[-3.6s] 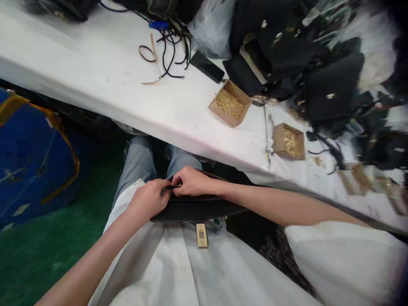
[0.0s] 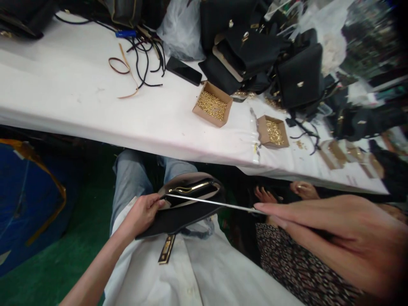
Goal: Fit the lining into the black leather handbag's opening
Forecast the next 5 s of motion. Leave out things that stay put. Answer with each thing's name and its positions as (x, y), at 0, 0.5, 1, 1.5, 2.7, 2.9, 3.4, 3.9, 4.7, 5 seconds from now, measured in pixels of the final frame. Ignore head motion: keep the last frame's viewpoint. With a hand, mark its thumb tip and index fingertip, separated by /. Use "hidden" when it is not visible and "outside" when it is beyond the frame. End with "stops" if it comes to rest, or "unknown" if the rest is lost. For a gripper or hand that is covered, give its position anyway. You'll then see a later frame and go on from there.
black leather handbag with beige lining: (184, 207) (182, 210) (182, 212) (182, 216) (180, 216) (180, 216) (180, 216) (179, 216) (178, 220) (179, 221)
long thin screwdriver: hidden (208, 213) (206, 220) (201, 227) (194, 227) (194, 227) (193, 226) (191, 227) (187, 234) (187, 235)
left hand: (164, 199)/(160, 210) (162, 198)/(158, 210) (163, 198)/(162, 206) (161, 195)/(163, 203) (159, 195)/(161, 200) stops

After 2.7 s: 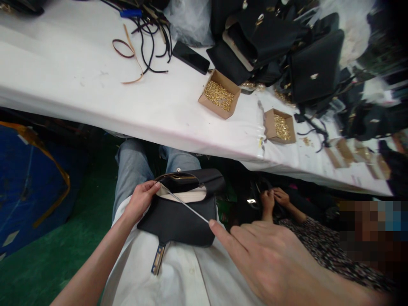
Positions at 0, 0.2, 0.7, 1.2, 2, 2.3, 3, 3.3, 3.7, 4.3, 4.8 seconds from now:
long thin screwdriver: (198, 214) (197, 213) (196, 213) (194, 213) (190, 220) (191, 221) (190, 218) (189, 218) stops
right hand: (244, 248)/(213, 226) (240, 244)/(211, 224) (241, 247)/(210, 224) (245, 250)/(208, 224) (229, 254)/(204, 232) (229, 259)/(204, 234) (231, 260)/(203, 234) (233, 254)/(202, 230) (227, 258)/(201, 232) (229, 259)/(201, 233) (223, 255)/(198, 230)

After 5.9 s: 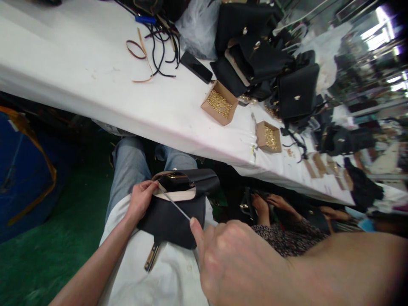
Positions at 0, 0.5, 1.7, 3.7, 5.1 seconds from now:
long thin screwdriver: (183, 212) (185, 211) (187, 210) hidden (187, 202)
left hand: (159, 181)/(160, 188) (156, 183)/(157, 188) (157, 180)/(156, 192) (156, 179)/(153, 192) (154, 179)/(151, 192)
right hand: (197, 254)/(209, 246) (222, 246)/(198, 225) (233, 242)/(200, 222) unknown

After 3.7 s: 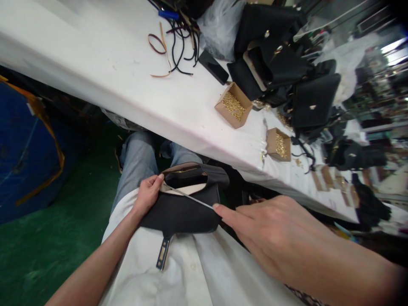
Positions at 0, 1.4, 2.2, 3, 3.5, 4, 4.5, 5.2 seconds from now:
black leather handbag with beige lining: (184, 198) (185, 196) (183, 199) (179, 185) (189, 183) (203, 179) (208, 221) (206, 211)
long thin screwdriver: hidden (201, 200) (195, 204) (245, 163) (265, 147) (268, 139) stops

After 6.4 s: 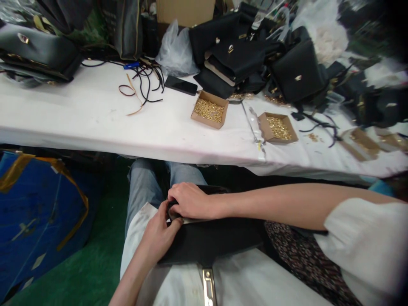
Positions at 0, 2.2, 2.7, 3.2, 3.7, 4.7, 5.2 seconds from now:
black leather handbag with beige lining: (209, 229) hidden hidden (207, 215) (202, 230) stops

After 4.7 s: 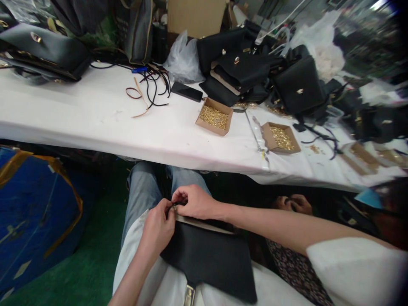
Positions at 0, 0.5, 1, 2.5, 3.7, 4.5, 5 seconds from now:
black leather handbag with beige lining: (205, 244) (206, 244) (207, 243) (211, 247) (205, 256) (203, 254) (205, 249)
left hand: (173, 207)/(177, 209) (173, 208)/(176, 209) (173, 209)/(178, 206) (180, 211)/(184, 218) (175, 218)/(183, 217) (171, 221)/(177, 228) (173, 221)/(180, 222)
right hand: (180, 209)/(175, 204) (179, 210)/(175, 204) (181, 211)/(175, 204) (190, 209)/(188, 213) (178, 215)/(184, 220) (176, 216)/(177, 220) (175, 216)/(175, 218)

